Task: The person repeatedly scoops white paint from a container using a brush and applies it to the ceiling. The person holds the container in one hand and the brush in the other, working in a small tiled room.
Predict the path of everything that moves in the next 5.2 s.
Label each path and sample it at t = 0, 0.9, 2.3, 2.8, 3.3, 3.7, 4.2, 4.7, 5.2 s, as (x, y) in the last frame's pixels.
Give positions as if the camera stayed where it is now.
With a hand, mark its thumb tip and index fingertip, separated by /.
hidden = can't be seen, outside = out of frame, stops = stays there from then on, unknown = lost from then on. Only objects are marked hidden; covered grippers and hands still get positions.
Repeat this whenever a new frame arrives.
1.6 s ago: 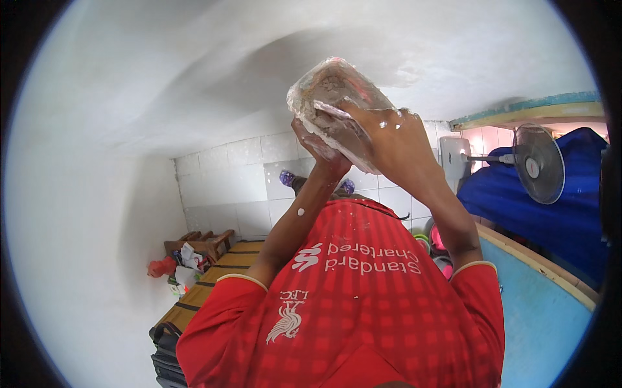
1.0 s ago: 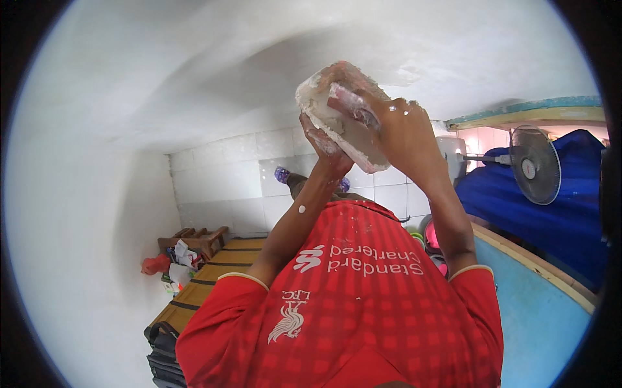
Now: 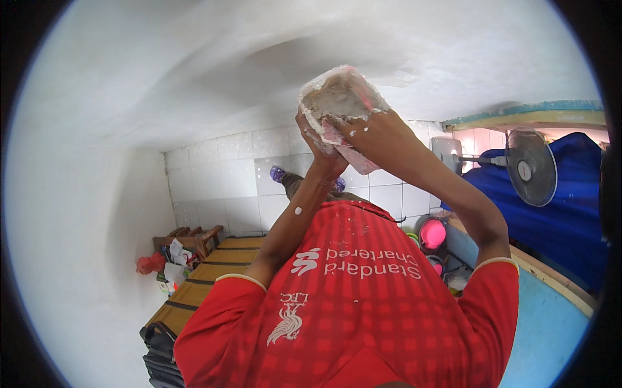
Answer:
plaster-coated rectangular plastic tub: (344, 111) (354, 125) (350, 127) (347, 124) (349, 124) (348, 126) (350, 127) (349, 130) (354, 139)
red putty scraper: (336, 133) (359, 122) (359, 114) (344, 124) (361, 114) (345, 128) (354, 109) (338, 67) (318, 96)
left hand: (303, 115)/(330, 93) (311, 119)/(343, 94) (303, 114)/(337, 92) (326, 125)/(323, 98) (344, 125)/(323, 97) (318, 124)/(326, 94) (360, 139)/(309, 98) (284, 114)/(328, 89) (286, 127)/(334, 93)
right hand: (354, 141)/(330, 119) (385, 140)/(357, 114) (376, 136)/(352, 106) (368, 143)/(342, 114) (383, 136)/(361, 107) (367, 143)/(346, 118) (374, 130)/(358, 102) (349, 66)/(337, 49) (347, 96)/(321, 77)

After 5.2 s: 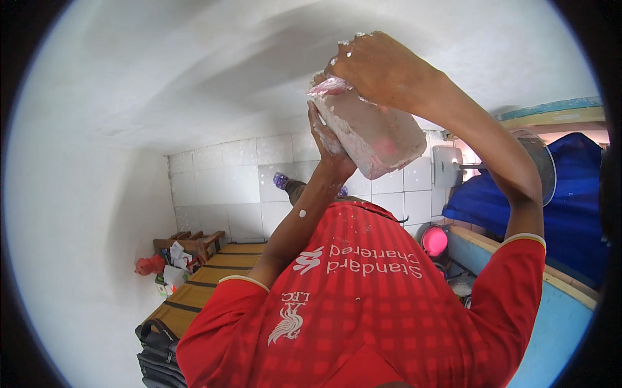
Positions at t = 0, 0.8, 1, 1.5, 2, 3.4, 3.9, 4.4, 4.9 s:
plaster-coated rectangular plastic tub: (367, 126) (372, 125) (366, 112) (362, 93) (358, 88) (355, 98) (350, 102) stops
red putty scraper: (335, 87) (353, 84) (368, 69) (366, 67) (389, 53) (356, 82) (353, 95) (334, 118) (334, 87)
left hand: (306, 113)/(349, 86) (339, 110)/(350, 93) (350, 124)/(319, 97) (365, 105)/(306, 83) (367, 100)/(310, 79) (363, 111)/(310, 86) (360, 116)/(313, 94) (365, 115)/(316, 102) (345, 102)/(310, 87)
right hand: (360, 89)/(338, 70) (380, 80)/(367, 69) (386, 73)/(373, 52) (383, 77)/(375, 59) (400, 63)/(398, 48) (377, 97)/(356, 73) (368, 111)/(348, 85) (350, 118)/(325, 108) (353, 101)/(326, 70)

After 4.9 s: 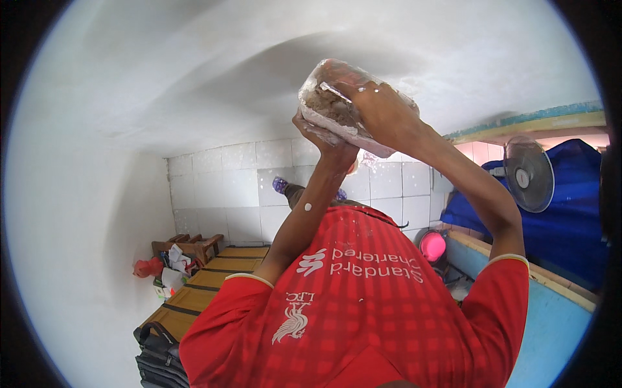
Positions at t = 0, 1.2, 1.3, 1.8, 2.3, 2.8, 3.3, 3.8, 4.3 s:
plaster-coated rectangular plastic tub: (353, 107) (353, 106) (353, 106) (351, 101) (356, 102) (365, 111) (365, 108) (360, 110) (365, 116)
red putty scraper: (338, 95) (355, 119) (357, 112) (360, 98) (356, 124) (373, 95) (367, 132) (352, 128) (375, 100)
left hand: (349, 110)/(314, 94) (368, 117)/(321, 101) (367, 115)/(319, 100) (363, 108)/(318, 89) (364, 109)/(321, 94) (377, 116)/(335, 91) (383, 121)/(340, 95) (375, 122)/(335, 101) (377, 123)/(340, 90)
right hand: (357, 109)/(331, 78) (367, 125)/(340, 105) (367, 122)/(343, 101) (383, 118)/(353, 86) (374, 127)/(345, 109) (384, 118)/(361, 84) (393, 139)/(358, 115) (373, 128)/(343, 108) (395, 116)/(364, 88)

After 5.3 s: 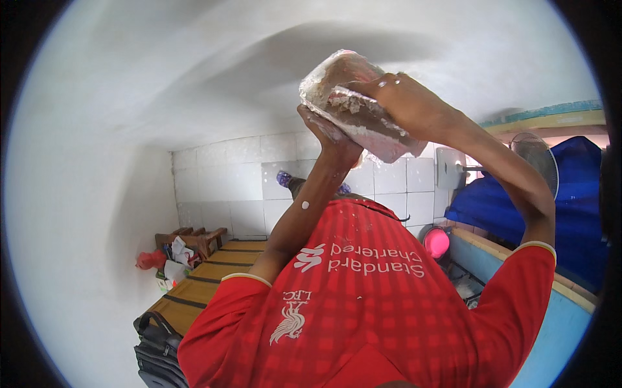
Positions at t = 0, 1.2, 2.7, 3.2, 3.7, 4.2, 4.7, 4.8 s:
plaster-coated rectangular plastic tub: (360, 107) (342, 99) (332, 95) (340, 100) (344, 99) (351, 103) (362, 110) (365, 111)
red putty scraper: (360, 104) (368, 134) (354, 127) (344, 106) (337, 110) (359, 87) (402, 86) (412, 87)
left hand: (364, 109)/(333, 83) (361, 109)/(317, 78) (350, 106)/(295, 85) (355, 110)/(306, 90) (361, 112)/(314, 90) (367, 108)/(324, 79) (377, 115)/(341, 84) (353, 108)/(343, 85)
right hand: (383, 115)/(346, 91) (396, 134)/(358, 120) (373, 126)/(339, 118) (360, 113)/(328, 98) (359, 124)/(326, 100) (373, 104)/(353, 83) (406, 100)/(408, 83) (414, 99)/(415, 84)

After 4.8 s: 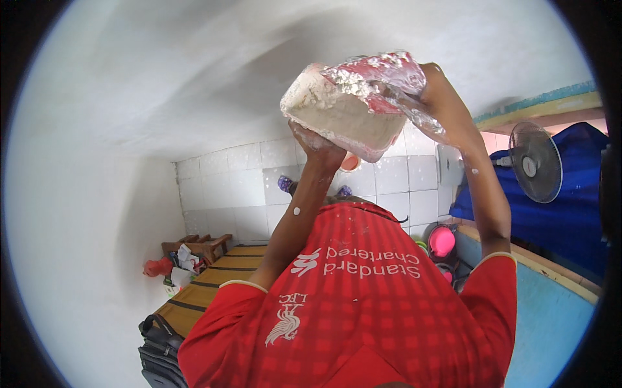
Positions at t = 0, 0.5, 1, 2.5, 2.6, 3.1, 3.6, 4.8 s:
plaster-coated rectangular plastic tub: (342, 113) (354, 129) (345, 132) (306, 154) (309, 156) (321, 149) (306, 160) (312, 146)
red putty scraper: (383, 83) (402, 93) (384, 142) (393, 165) (397, 161) (371, 132) (384, 127) (350, 103)
left hand: (328, 110)/(319, 89) (310, 114)/(340, 96) (312, 110)/(342, 103) (285, 123)/(319, 117) (284, 122)/(318, 116) (294, 115)/(326, 110) (275, 127)/(310, 121) (277, 116)/(315, 107)
right hand: (385, 95)/(386, 80) (398, 98)/(399, 91) (393, 155)/(375, 122) (395, 171)/(383, 142) (391, 173)/(389, 142) (376, 139)/(382, 130) (390, 135)/(395, 126) (359, 123)/(361, 86)

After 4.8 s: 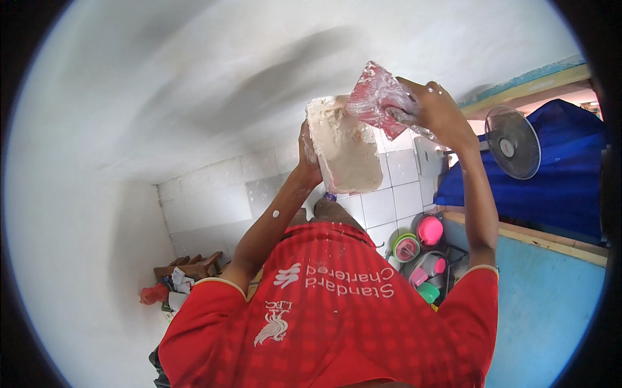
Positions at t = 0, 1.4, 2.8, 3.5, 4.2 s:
plaster-coated rectangular plastic tub: (344, 145) (341, 150) (356, 149) (431, 159) (448, 174)
red putty scraper: (384, 102) (371, 148) (395, 140) (466, 138) (467, 149)
left hand: (310, 116)/(343, 108) (326, 140)/(331, 138) (353, 145)/(349, 135) (429, 153)/(414, 128) (450, 174)/(432, 146)
right hand: (394, 119)/(392, 87) (371, 149)/(371, 150) (398, 144)/(399, 138) (469, 144)/(471, 128) (473, 153)/(472, 134)

